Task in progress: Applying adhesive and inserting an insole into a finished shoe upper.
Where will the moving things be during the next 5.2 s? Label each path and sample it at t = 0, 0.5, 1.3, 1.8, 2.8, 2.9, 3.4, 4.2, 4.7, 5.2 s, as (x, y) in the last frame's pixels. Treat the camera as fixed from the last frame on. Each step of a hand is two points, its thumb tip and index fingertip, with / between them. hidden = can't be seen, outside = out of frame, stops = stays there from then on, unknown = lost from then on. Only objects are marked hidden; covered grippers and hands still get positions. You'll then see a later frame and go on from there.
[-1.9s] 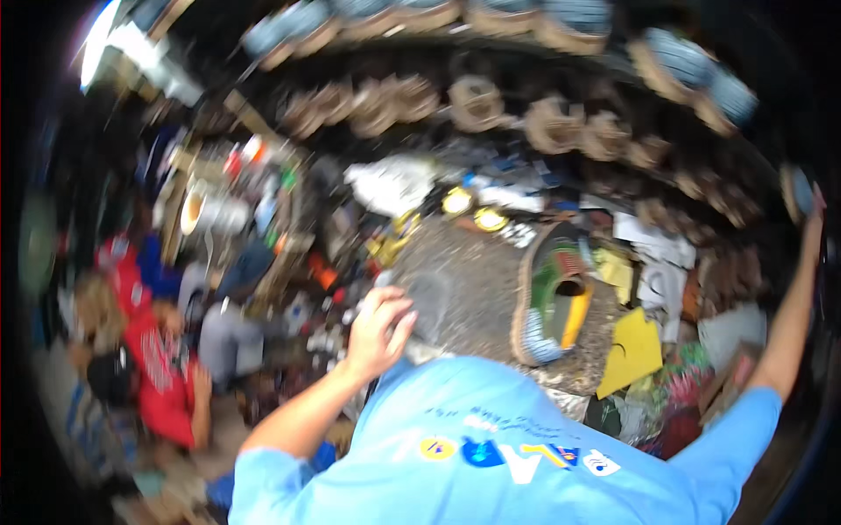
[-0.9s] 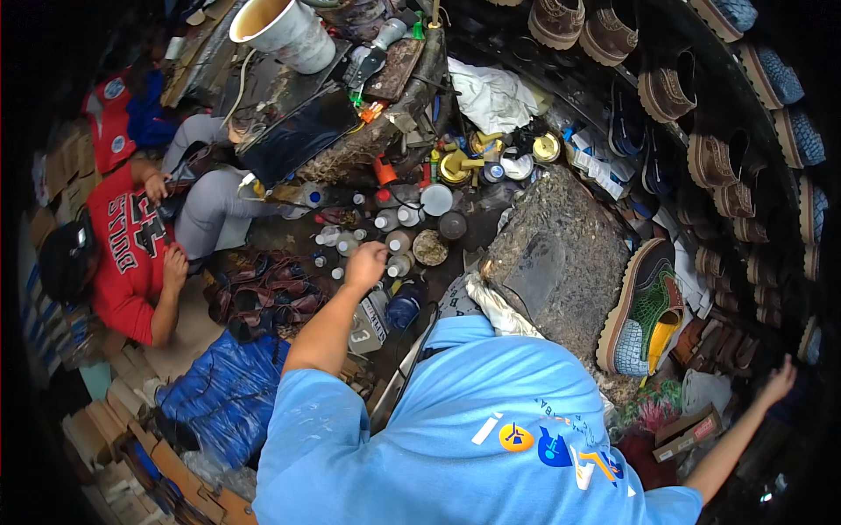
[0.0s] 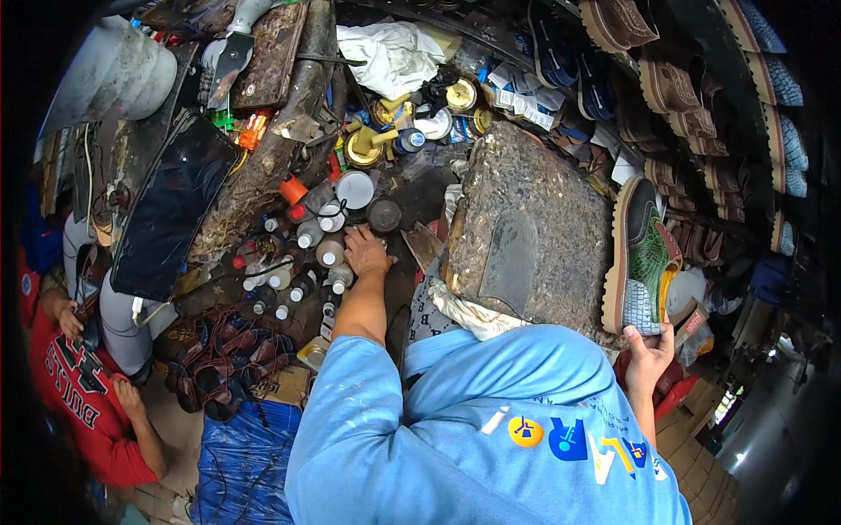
white glue tub with lid: (361, 245) (361, 245) (361, 245) (361, 245) (363, 237) (358, 238) (377, 243) (355, 258) (334, 273) (566, 277)
dark grey heel insole piece: (509, 260) (509, 260) (509, 260) (509, 260) (509, 260) (509, 260) (509, 260) (556, 258) (698, 93) (762, 181)
small dark-lidded jar: (384, 215) (382, 217) (393, 190) (393, 173) (388, 181) stops
left hand: (391, 260)/(357, 226) (391, 244)/(353, 228) (403, 206)/(390, 171) (403, 194)/(382, 156) (373, 246)/(370, 224) (373, 249)/(370, 226) (398, 271)/(388, 224) (350, 282)/(333, 251) (343, 292)/(316, 245) (497, 306)/(540, 203)
right hand: (628, 329)/(646, 321) (630, 334)/(649, 326) (623, 333)/(643, 325) (627, 328)/(646, 325) (635, 339)/(654, 330) (643, 331)/(680, 318) (615, 324)/(646, 299) (557, 243)/(555, 224) (708, 90)/(705, 87) (729, 177)/(729, 153)

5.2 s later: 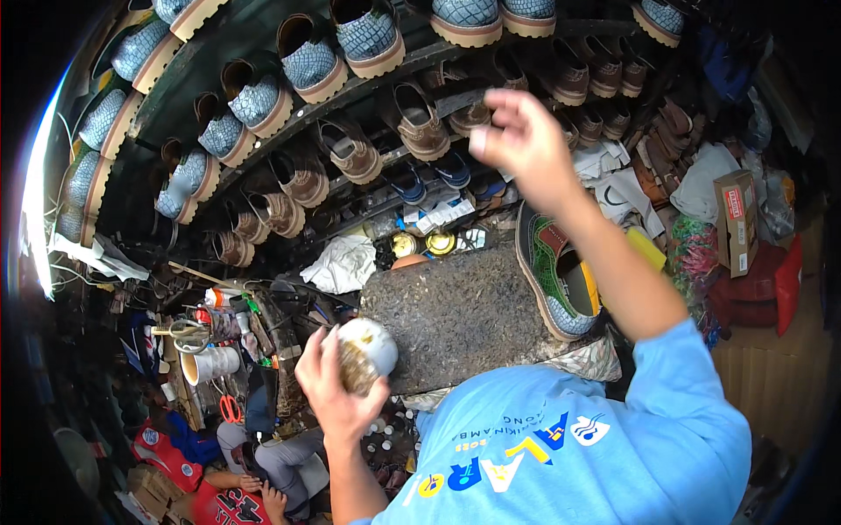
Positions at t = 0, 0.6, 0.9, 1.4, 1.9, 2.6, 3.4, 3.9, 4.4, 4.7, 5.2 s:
green, brown and black brogue shoe: (555, 273) (555, 273) (555, 273) (555, 273) (555, 273) (590, 245) (579, 258) (585, 257) (581, 257) stops
white glue tub with lid: (363, 354) (446, 310) (448, 316) (439, 311) (419, 314) stops
left hand: (376, 381)/(333, 333) (450, 343)/(469, 291) (450, 330)/(438, 284) (349, 303)/(355, 283) (353, 351)/(346, 340) (374, 404)/(372, 405) (356, 405)/(353, 406) (358, 408)/(358, 411) (371, 407)/(369, 406) (371, 403)/(372, 405) (362, 413)/(354, 419)
right hand: (472, 143)/(489, 101) (444, 348)/(470, 261) (453, 353)/(456, 281) (452, 351)/(457, 279) (465, 346)/(470, 251) (628, 330)/(611, 275) (610, 330)/(597, 288) (620, 329)/(612, 301) (617, 330)/(608, 302) (615, 331)/(607, 302) (610, 333)/(603, 302)

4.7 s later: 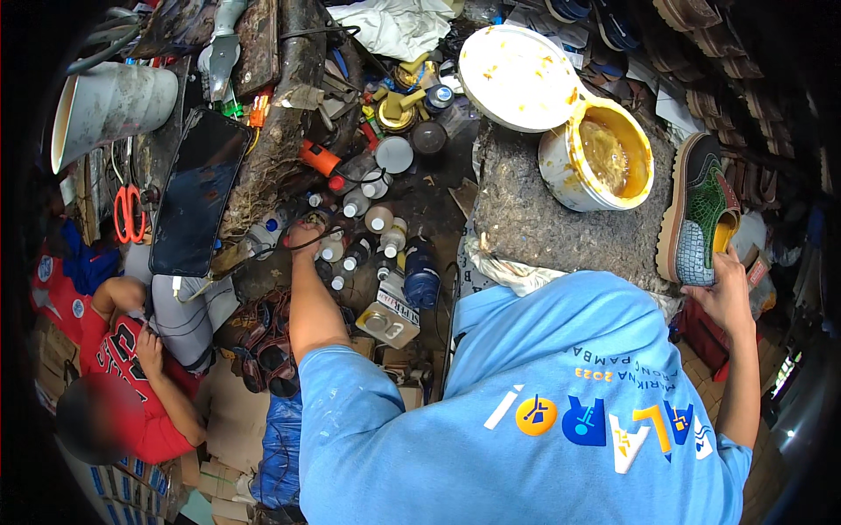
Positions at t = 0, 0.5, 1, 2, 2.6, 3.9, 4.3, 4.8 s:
green, brown and black brogue shoe: (699, 211) (698, 210) (697, 209) (694, 209) (666, 202) (687, 211) stops
white glue tub with lid: (595, 156) (595, 156) (595, 156) (595, 156) (595, 156) (595, 156) (600, 158) (576, 172)
yellow-handled glue brush: hidden hidden hidden (390, 219) (313, 177) (600, 147) (628, 162) (592, 148)
left hand: (321, 224)/(320, 227) (311, 237)/(296, 243) (302, 249)/(280, 252) (397, 221)/(383, 215) (303, 227)/(291, 219) (589, 153)/(584, 140) (618, 154)/(618, 142) (569, 148)/(568, 152)
right hand: (690, 292)/(702, 266) (687, 290)/(701, 263) (684, 289)/(696, 260) (659, 300)/(667, 279) (668, 236)/(679, 202) (672, 288)/(698, 254) (577, 214)/(660, 142) (555, 216)/(649, 133)

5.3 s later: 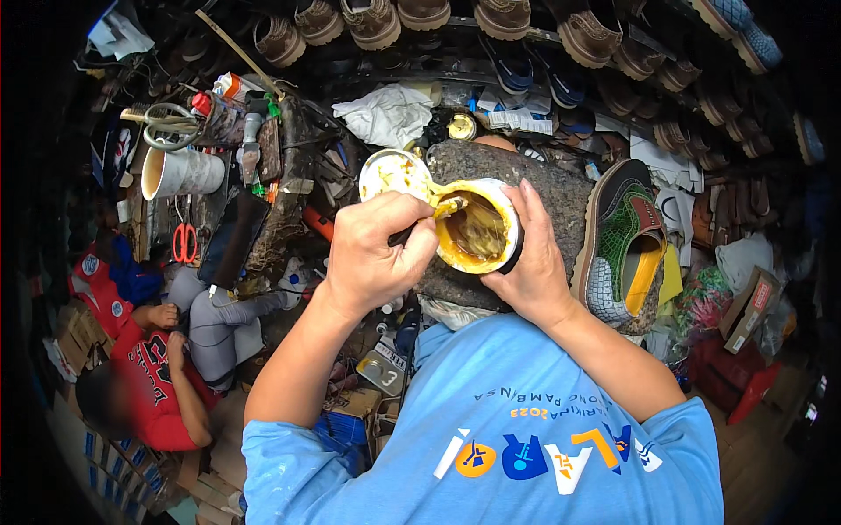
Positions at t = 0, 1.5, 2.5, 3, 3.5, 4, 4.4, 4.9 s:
green, brown and black brogue shoe: (622, 243) (622, 243) (622, 243) (730, 246) (653, 215) (640, 208) stops
white glue tub with lid: (476, 227) (495, 218) (506, 211) stops
yellow-handled glue brush: (447, 209) (486, 235) (256, 97) (306, 95) (610, 274) (643, 251) stops
left hand: (422, 222)/(430, 219) (443, 226)/(457, 232) (117, 150)/(175, 146) (182, 126)/(237, 86) (550, 257)/(565, 245) (633, 278)/(643, 273) (631, 268)/(635, 266) (632, 262)/(634, 260)
right hand: (478, 265)/(528, 180) (485, 267)/(550, 186) (621, 269)/(621, 239) (750, 294)/(697, 217) (673, 220)/(633, 184) (671, 219)/(614, 180) stops

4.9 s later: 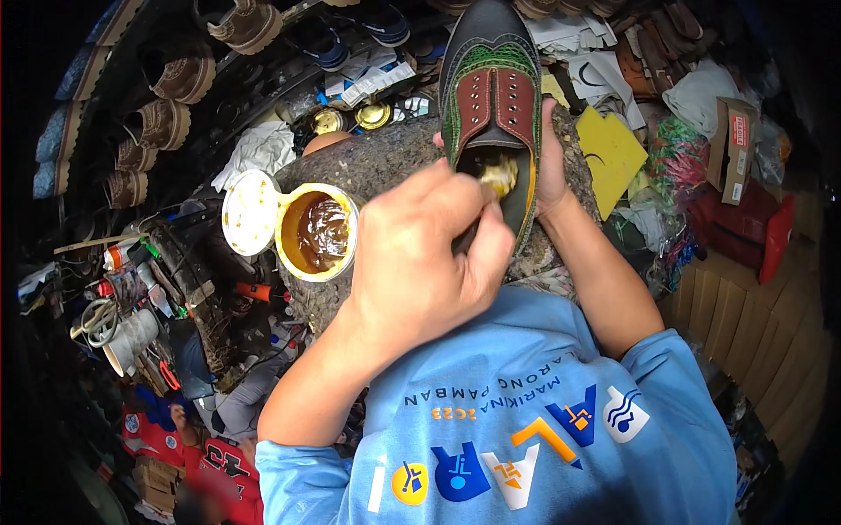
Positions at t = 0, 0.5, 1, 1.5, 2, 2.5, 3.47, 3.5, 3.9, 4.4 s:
green, brown and black brogue shoe: (491, 115) (486, 131) (478, 127) (477, 131) (482, 129) (491, 129) (505, 121) (506, 121) (507, 124) (495, 129)
yellow-handled glue brush: (495, 184) (488, 230) (479, 207) (489, 210) (481, 194) (497, 208) hidden hidden hidden (505, 206)
left hand: (481, 212)/(485, 207) (473, 310)/(503, 288) (481, 292)/(494, 264) (493, 251)/(489, 250) (472, 224)/(466, 238) (481, 231)/(482, 234) (472, 219)/(480, 206) (469, 211)/(477, 199) (487, 249)/(492, 237) (466, 250)/(488, 231)
right hand: (559, 97)/(469, 89) (560, 99)/(465, 94) (554, 98)/(462, 93) (551, 99)/(463, 90) (556, 95)/(458, 94) (557, 98)/(466, 96) (565, 94)/(467, 96) (569, 94)/(469, 94) (554, 92)/(457, 107) (549, 94)/(464, 99)

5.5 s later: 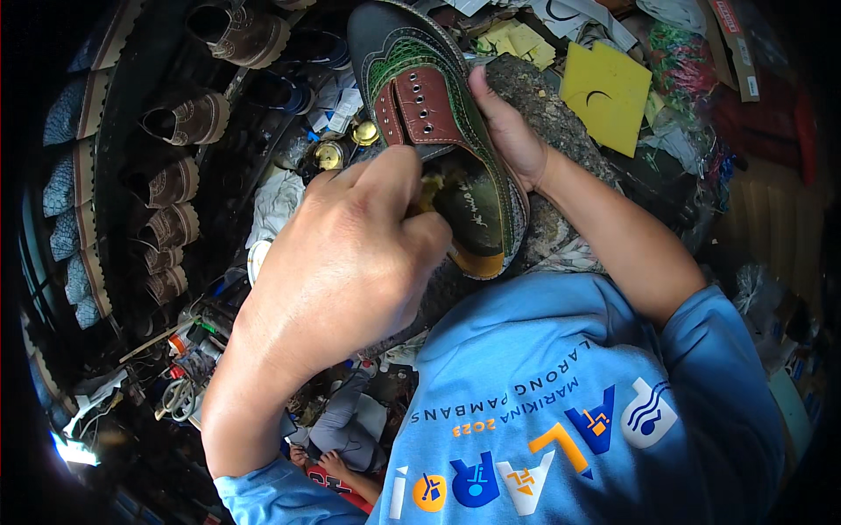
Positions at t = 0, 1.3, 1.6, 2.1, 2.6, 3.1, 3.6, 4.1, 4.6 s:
green, brown and black brogue shoe: (436, 131) (446, 118) (444, 121) (447, 119) (443, 123) (446, 126) (442, 124) (449, 123) (461, 114)
yellow-handled glue brush: (427, 194) (456, 204) (454, 207) (443, 200) (450, 191) (468, 241) (437, 205) (468, 231) (457, 201)
left hand: (392, 254)/(429, 230) (469, 266)/(482, 240) (466, 270)/(481, 245) (458, 231)/(453, 221) (457, 223)/(456, 220) (455, 276)/(461, 272) (454, 237)/(447, 239) (466, 267)/(472, 266) (436, 207)/(436, 201)
right hand: (480, 59)/(403, 92) (493, 57)/(410, 98) (492, 57)/(407, 99) (495, 58)/(409, 98) (494, 57)/(407, 98) (495, 55)/(407, 96) (487, 58)/(406, 93) (495, 59)/(410, 100) (500, 54)/(412, 103)

